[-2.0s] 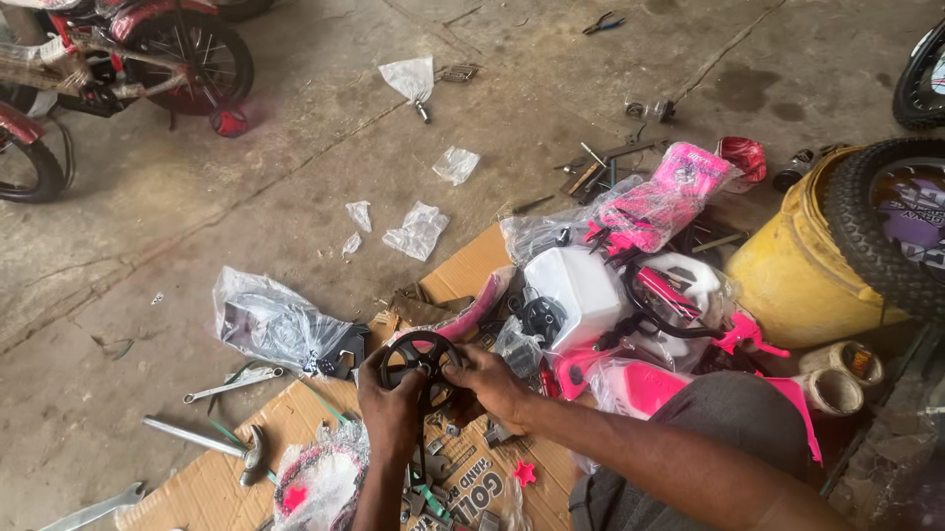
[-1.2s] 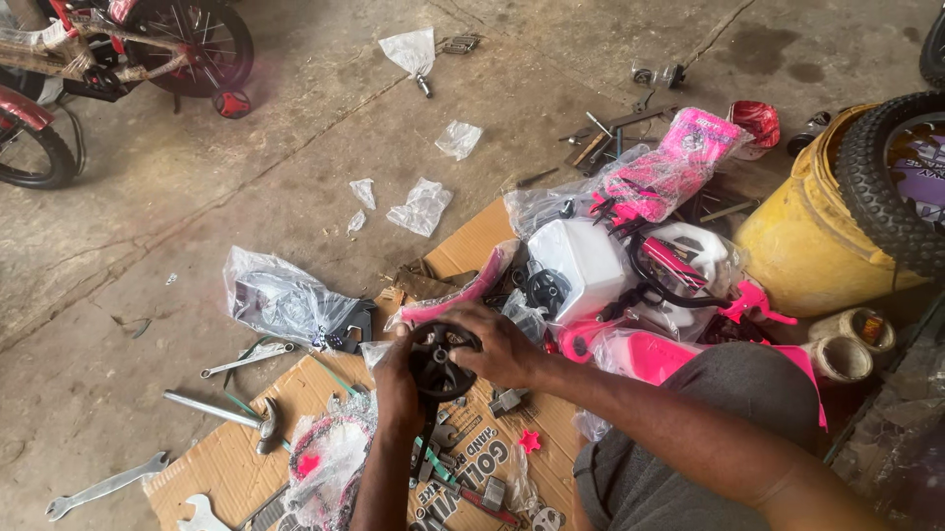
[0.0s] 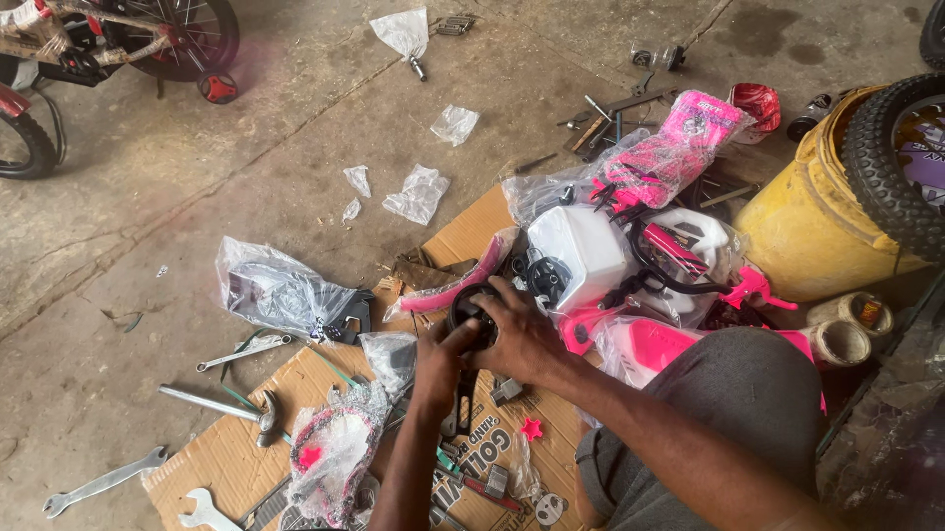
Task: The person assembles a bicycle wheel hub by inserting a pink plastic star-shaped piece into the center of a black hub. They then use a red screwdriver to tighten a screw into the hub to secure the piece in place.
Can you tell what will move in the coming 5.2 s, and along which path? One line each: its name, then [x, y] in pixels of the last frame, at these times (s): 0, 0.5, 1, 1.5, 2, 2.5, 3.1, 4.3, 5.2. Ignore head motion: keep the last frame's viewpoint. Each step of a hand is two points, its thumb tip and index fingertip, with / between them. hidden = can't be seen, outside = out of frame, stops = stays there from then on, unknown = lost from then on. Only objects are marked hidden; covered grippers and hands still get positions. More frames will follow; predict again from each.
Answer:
black training wheel with bracket: [472, 317] [455, 334] [452, 342] [452, 330] [469, 323] [502, 354] [486, 360] [509, 326] [505, 325]
red-handled screwdriver: [555, 342] [555, 342] [553, 372] [542, 360] [528, 347] [562, 323] [538, 341] [541, 316] [530, 319]
left hand: [472, 325]/[474, 322] [448, 329]/[446, 325] [444, 340]/[437, 325] [436, 327]/[431, 306] [462, 317]/[455, 295] [492, 354]/[473, 322] [480, 359]/[457, 332] [508, 333]/[489, 305] [498, 330]/[493, 307]
right hand: [469, 364]/[474, 298] [502, 285]/[510, 285] [544, 347]/[544, 346] [542, 347]/[548, 327] [521, 323]/[524, 334] [533, 322]/[529, 316] [507, 341]/[507, 354] [525, 320]/[522, 316] [531, 330]/[527, 327]

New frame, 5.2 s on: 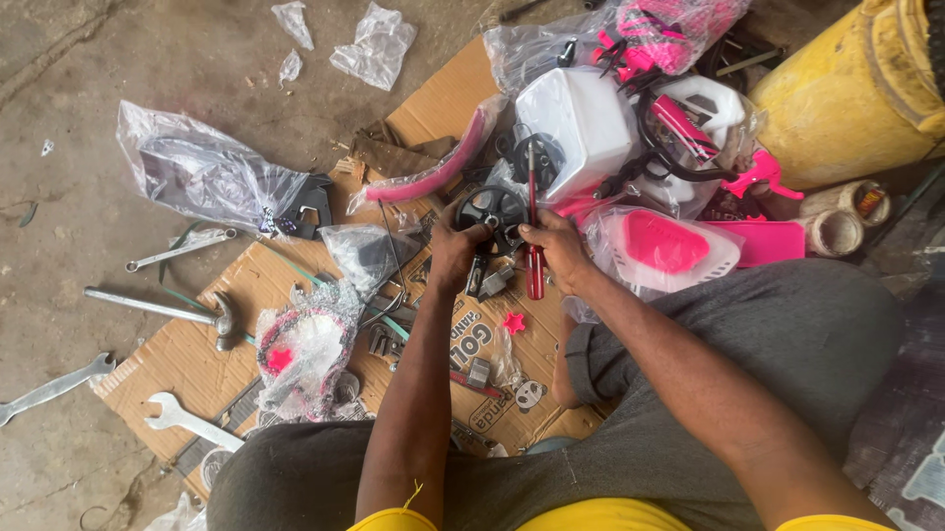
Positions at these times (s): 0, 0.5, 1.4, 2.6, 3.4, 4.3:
black training wheel with bracket: [492, 221] [512, 211] [512, 206] [482, 214] [483, 217] [490, 227]
red-handled screwdriver: [533, 221] [558, 209] [579, 185] [545, 222] [530, 273] [532, 285]
left hand: [485, 227]/[477, 200] [508, 216]/[489, 174] [501, 210]/[497, 171] [487, 224]/[463, 195] [487, 230]/[466, 197] [492, 242]/[472, 205]
right hand: [522, 227]/[516, 223] [552, 196]/[541, 207] [561, 179]/[542, 180] [533, 224]/[537, 223] [518, 266]/[521, 275] [517, 273]/[516, 281]

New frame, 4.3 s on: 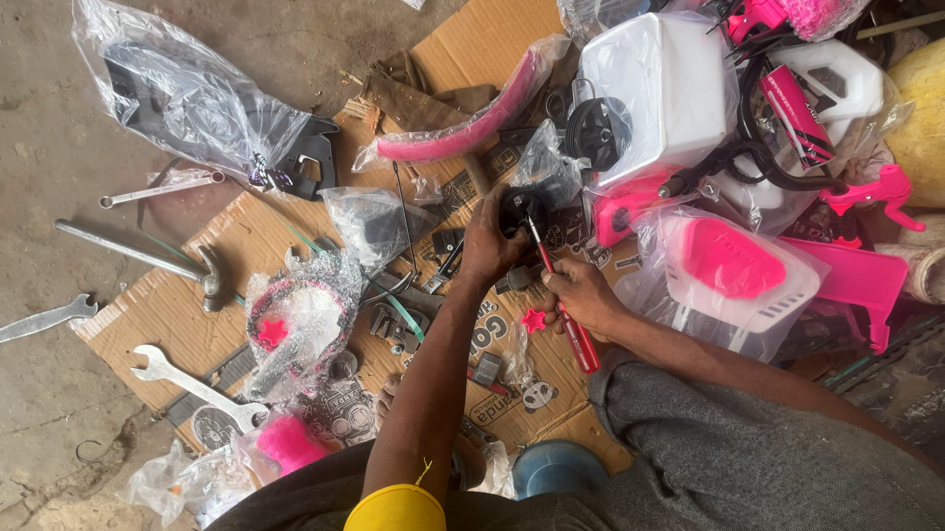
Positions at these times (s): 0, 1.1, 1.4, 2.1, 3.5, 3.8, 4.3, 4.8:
red-handled screwdriver: [561, 292] [591, 246] [596, 237] [609, 235] [591, 252] [587, 246] [605, 230] [592, 255]
right hand: [546, 276]/[543, 282] [566, 248]/[570, 248] [587, 236]/[584, 239] [599, 239]/[582, 215] [561, 253]/[561, 237] [571, 251]/[559, 235] [592, 239]/[565, 204] [581, 257]/[582, 254]

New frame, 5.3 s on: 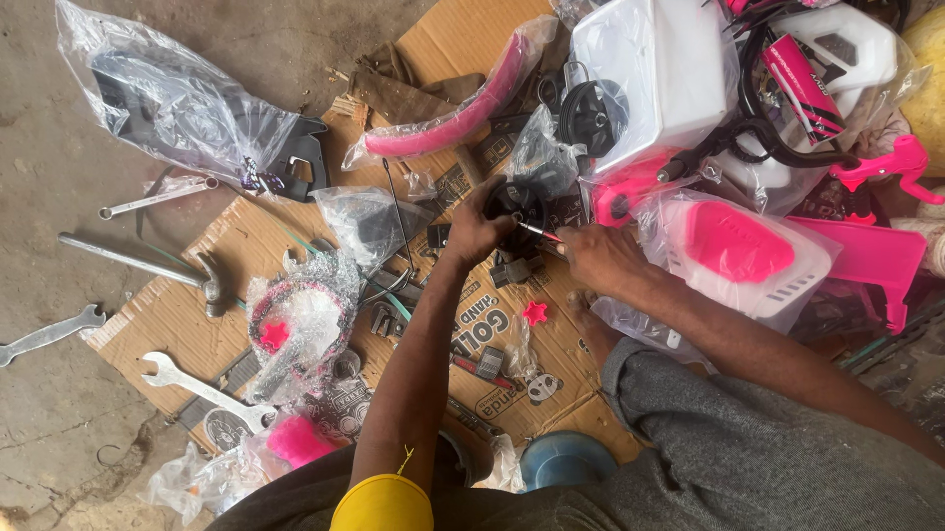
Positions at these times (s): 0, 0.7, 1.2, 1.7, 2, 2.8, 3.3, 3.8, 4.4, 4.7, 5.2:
red-handled screwdriver: [588, 251] [604, 244] [604, 251] [586, 276] [570, 285] [563, 290] [581, 275] [607, 220] [590, 241] [607, 207] [602, 182]
right hand: [568, 250]/[568, 243] [580, 244]/[574, 238] [570, 249]/[569, 240] [553, 257]/[559, 264] [542, 256]/[546, 268] [536, 264]/[540, 268] [549, 253]/[550, 257] [582, 224]/[571, 209] [573, 235]/[564, 229] [585, 218]/[563, 211] [567, 208]/[567, 200]

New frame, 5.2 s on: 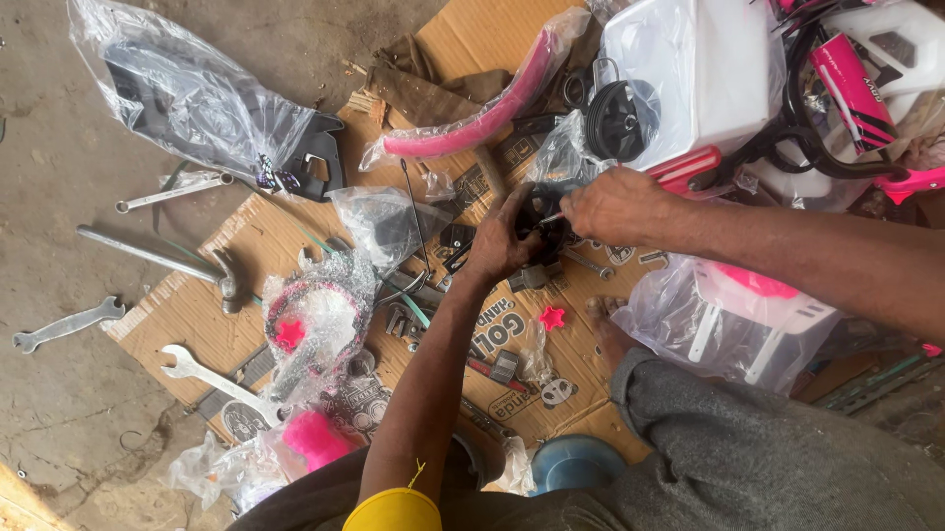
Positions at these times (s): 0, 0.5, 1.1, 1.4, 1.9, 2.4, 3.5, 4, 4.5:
black training wheel with bracket: [537, 218] [537, 222] [543, 223] [536, 228] [508, 176] [432, 257] [437, 211] [411, 230] [443, 191]
red-handled screwdriver: [629, 189] [633, 243] [630, 244] [631, 257] [781, 173] [607, 279] [691, 235] [674, 225] [681, 219]
left hand: [535, 237]/[527, 181] [537, 237]/[522, 185] [542, 238]/[532, 186] [541, 227]/[530, 184] [502, 201]/[410, 58] [433, 283]/[331, 169] [441, 228]/[364, 133] [417, 245]/[349, 150] [443, 208]/[377, 96]
right hand: [591, 215]/[591, 206] [608, 244]/[598, 222] [578, 253]/[582, 254] [609, 266]/[602, 254] [679, 131]/[666, 83] [543, 194]/[510, 165] [526, 227]/[512, 195] [523, 231]/[509, 212] [520, 210]/[515, 176]

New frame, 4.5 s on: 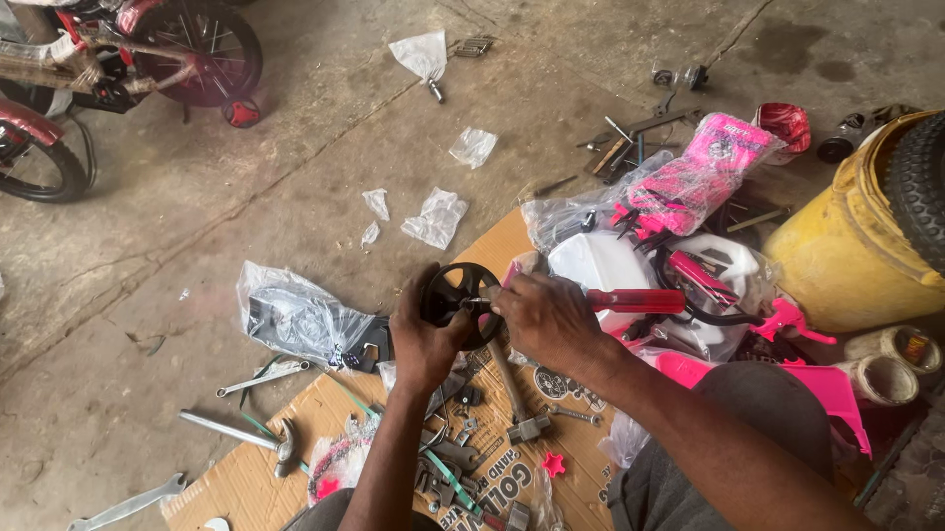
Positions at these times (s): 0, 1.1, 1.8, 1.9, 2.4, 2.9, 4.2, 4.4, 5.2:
black training wheel with bracket: [464, 305] [482, 309] [493, 319] [493, 315] [487, 316] [481, 310] [456, 314] [451, 309] [467, 321]
red-handled screwdriver: [573, 301] [608, 315] [628, 316] [625, 312] [613, 305] [605, 314] [586, 337] [594, 318] [592, 322]
left hand: [464, 313]/[435, 266] [485, 321]/[455, 267] [480, 306]/[463, 269] [473, 300]/[463, 268] [468, 294]/[466, 275] [450, 294]/[448, 275] [436, 304]/[426, 287] [415, 293]/[407, 278] [438, 302]/[430, 283]
right hand: [499, 303]/[496, 291] [523, 308]/[517, 292] [543, 323]/[531, 305] [542, 319]/[532, 300] [534, 318]/[540, 310] [527, 318]/[520, 313] [505, 338]/[502, 333] [516, 323]/[502, 318] [506, 323]/[505, 312]

